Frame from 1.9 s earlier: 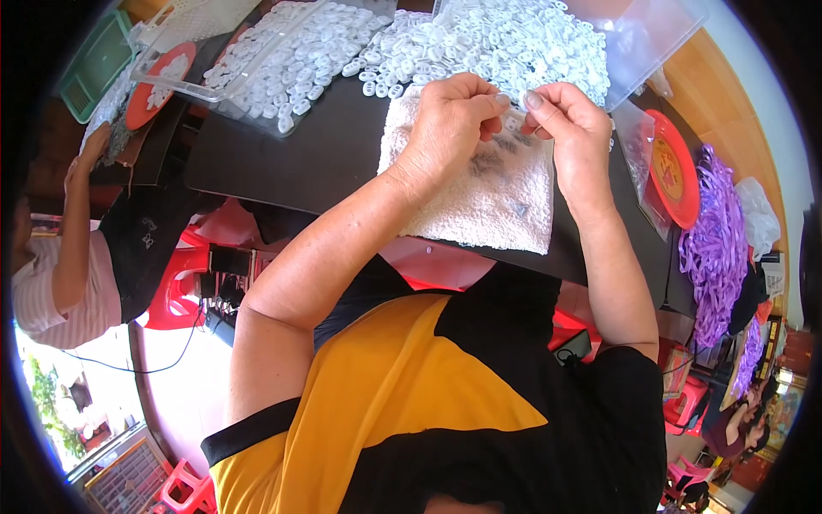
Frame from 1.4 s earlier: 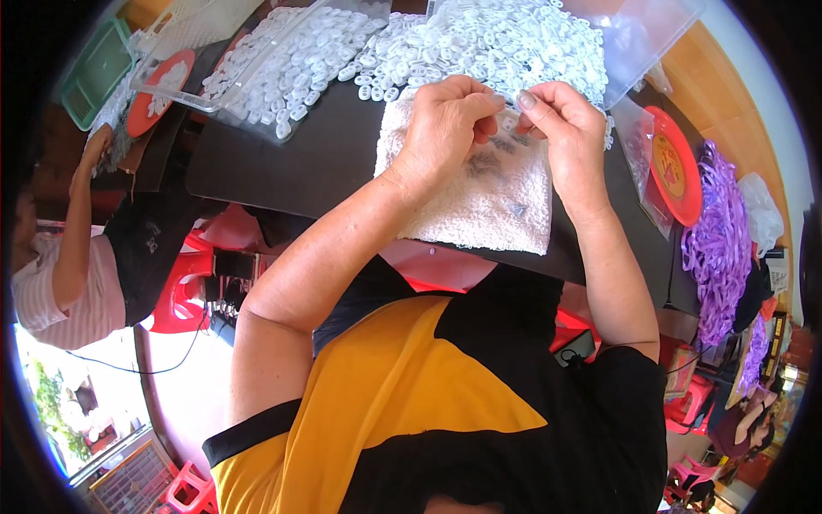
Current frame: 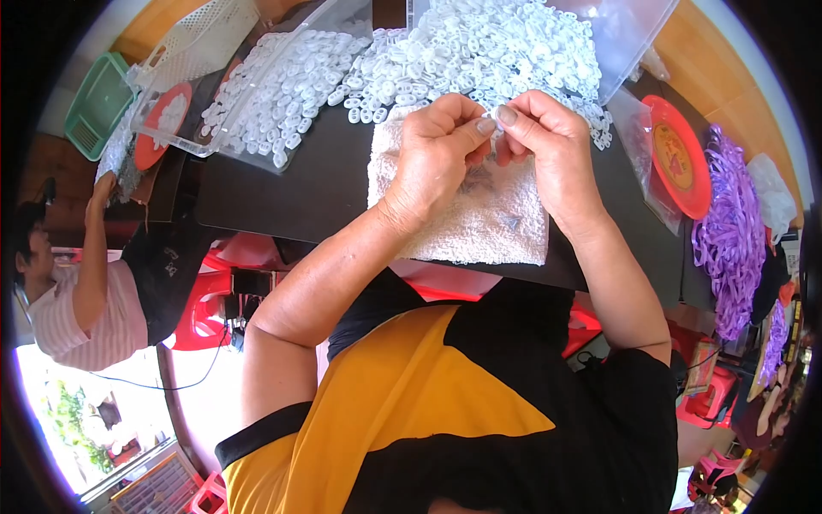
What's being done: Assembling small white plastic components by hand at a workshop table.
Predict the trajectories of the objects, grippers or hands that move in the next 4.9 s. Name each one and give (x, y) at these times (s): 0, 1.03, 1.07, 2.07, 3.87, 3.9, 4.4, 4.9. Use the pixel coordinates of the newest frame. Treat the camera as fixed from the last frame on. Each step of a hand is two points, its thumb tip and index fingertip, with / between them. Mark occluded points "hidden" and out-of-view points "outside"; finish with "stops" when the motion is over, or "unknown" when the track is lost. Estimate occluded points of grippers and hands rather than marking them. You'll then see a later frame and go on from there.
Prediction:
small white oval plastic component: (496, 116) (498, 117) (497, 117) (558, 137) (533, 156) (534, 154) (535, 157) (521, 41)
left hand: (491, 118)/(490, 127) (495, 123)/(491, 130) (493, 122)/(491, 129) (483, 106)/(484, 118) (523, 168)/(528, 147) (523, 168)/(528, 146) (530, 173)/(528, 148) (509, 132)/(498, 110)
right hand: (500, 112)/(502, 127) (504, 114)/(501, 128) (503, 114)/(501, 128) (562, 132)/(571, 137) (541, 147)/(546, 170) (540, 146)/(545, 171) (546, 148)/(539, 166) (534, 36)/(526, 45)

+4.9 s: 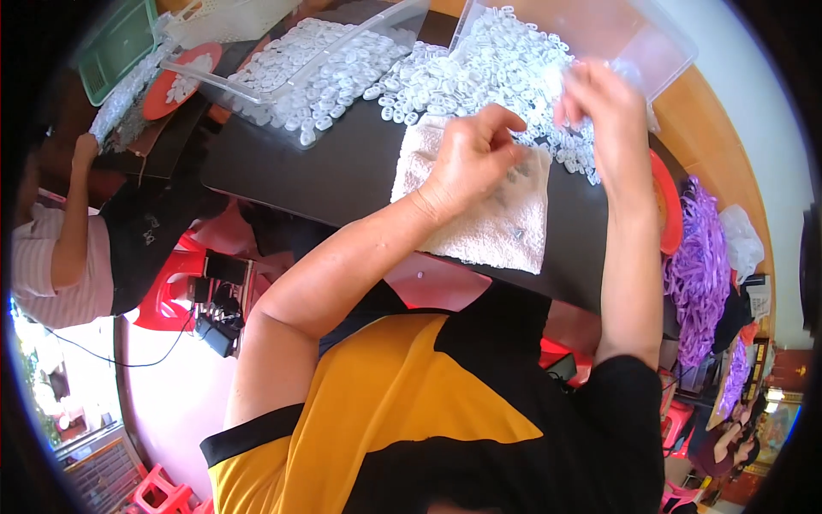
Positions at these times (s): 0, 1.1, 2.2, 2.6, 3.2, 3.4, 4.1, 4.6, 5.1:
left hand: (524, 152)/(517, 133) (494, 129)/(494, 125) (514, 137)/(508, 140) (509, 127)/(507, 131) (515, 131)/(510, 133) (514, 131)/(510, 132) (514, 137)/(511, 135) stops
right hand: (566, 78)/(557, 84) (521, 153)/(520, 151) (533, 142)/(527, 135) (527, 148)/(526, 142) (520, 201)/(514, 196) (522, 203)/(515, 197) (543, 189)/(536, 184) stops

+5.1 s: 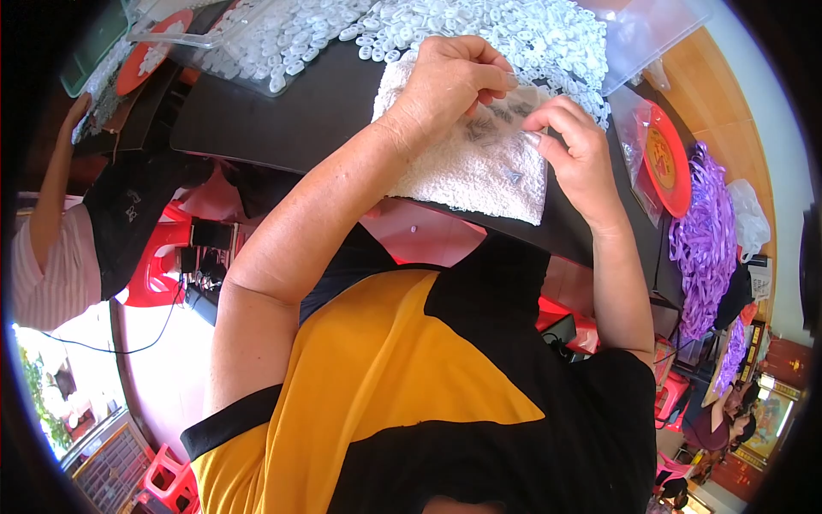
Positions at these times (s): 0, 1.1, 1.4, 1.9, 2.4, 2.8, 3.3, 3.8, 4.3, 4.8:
left hand: (511, 80)/(509, 76) (510, 83)/(508, 79) (509, 80)/(509, 78) (509, 84)/(509, 81) (504, 91)/(512, 84) (513, 99)/(513, 92) (507, 99)/(509, 93) (509, 101)/(504, 99) (505, 105)/(500, 102) (506, 100)/(507, 106)
right hand: (541, 139)/(539, 131) (542, 138)/(533, 130) (534, 140)/(528, 136) (533, 133)/(527, 128) (541, 110)/(541, 107) (533, 102)/(528, 98) (529, 103)/(526, 99) (528, 105)/(526, 106) (533, 105)/(525, 102) (528, 111)/(529, 100)

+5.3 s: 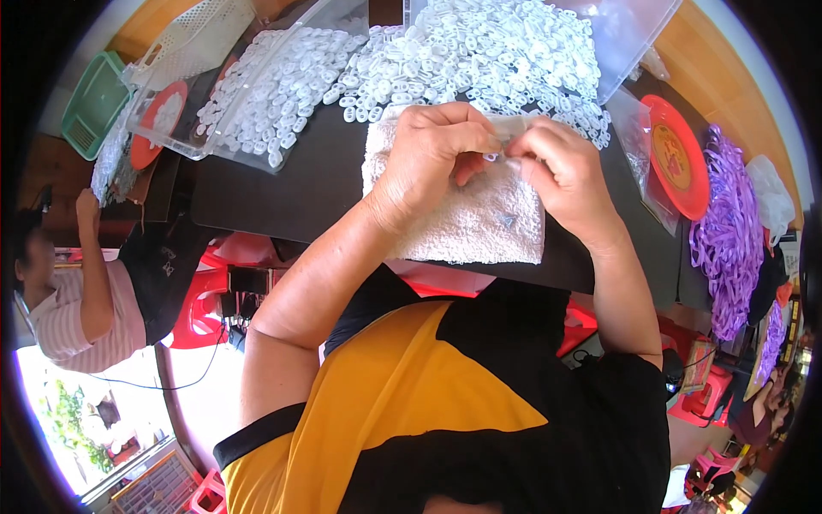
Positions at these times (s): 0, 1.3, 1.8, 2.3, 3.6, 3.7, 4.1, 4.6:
small white oval plastic component: (492, 157) (500, 116) (495, 110) (500, 116) (503, 120) stops
left hand: (489, 141)/(492, 145) (499, 136)/(499, 109) (488, 117)/(488, 106) (488, 114)/(488, 119) (496, 118)/(494, 121) (495, 117)/(492, 122) unknown
right hand: (525, 159)/(525, 153) (513, 125)/(513, 116) (505, 112)/(506, 102) (516, 118)/(513, 111) (514, 117)/(515, 113) stops

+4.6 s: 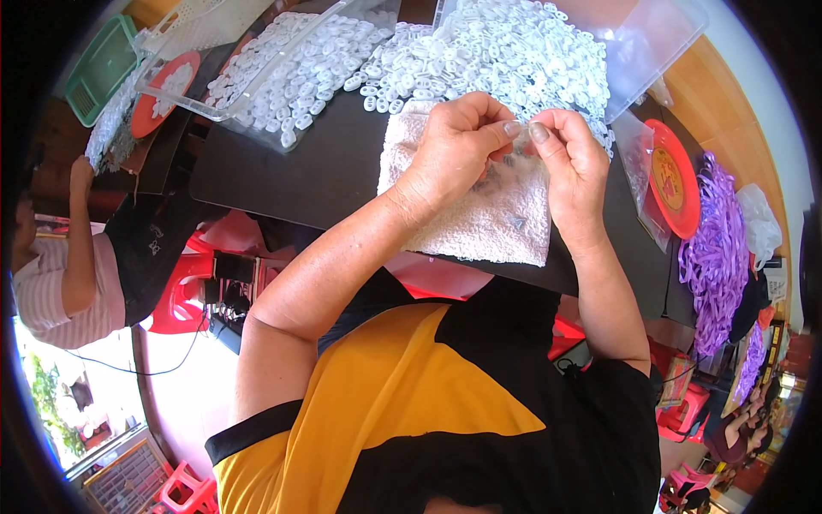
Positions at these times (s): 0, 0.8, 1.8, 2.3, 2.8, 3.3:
small white oval plastic component: (524, 130) (514, 128) (524, 108) hidden hidden hidden
right hand: (535, 126)/(536, 125) (521, 126)/(521, 129) (525, 104)/(523, 107) (534, 83)/(524, 75) (460, 137)/(460, 133) (465, 140)/(463, 131)

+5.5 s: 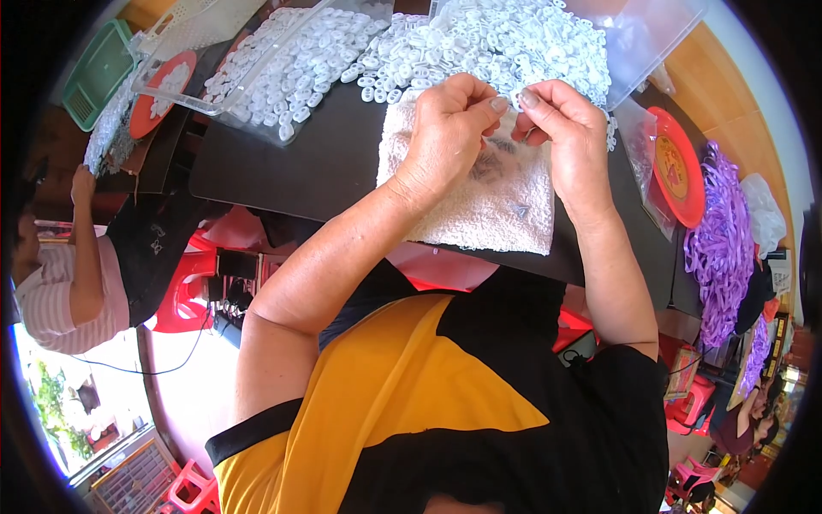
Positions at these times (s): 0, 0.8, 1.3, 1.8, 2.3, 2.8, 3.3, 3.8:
small white oval plastic component: (516, 99) (518, 106) (510, 102) (521, 116) (524, 121) (520, 124) (517, 119) hidden
left hand: (503, 103)/(497, 111) (509, 106)/(506, 111) (502, 103)/(499, 108) (533, 136)/(525, 105) (535, 141)/(522, 113) (535, 143)/(523, 119) (530, 137)/(518, 116) outside
right hand: (524, 94)/(517, 103) (526, 99)/(518, 106) (515, 97)/(510, 110) (534, 105)/(527, 129) (536, 107)/(531, 133) (534, 110)/(527, 136) (533, 108)/(523, 131) (569, 79)/(554, 96)

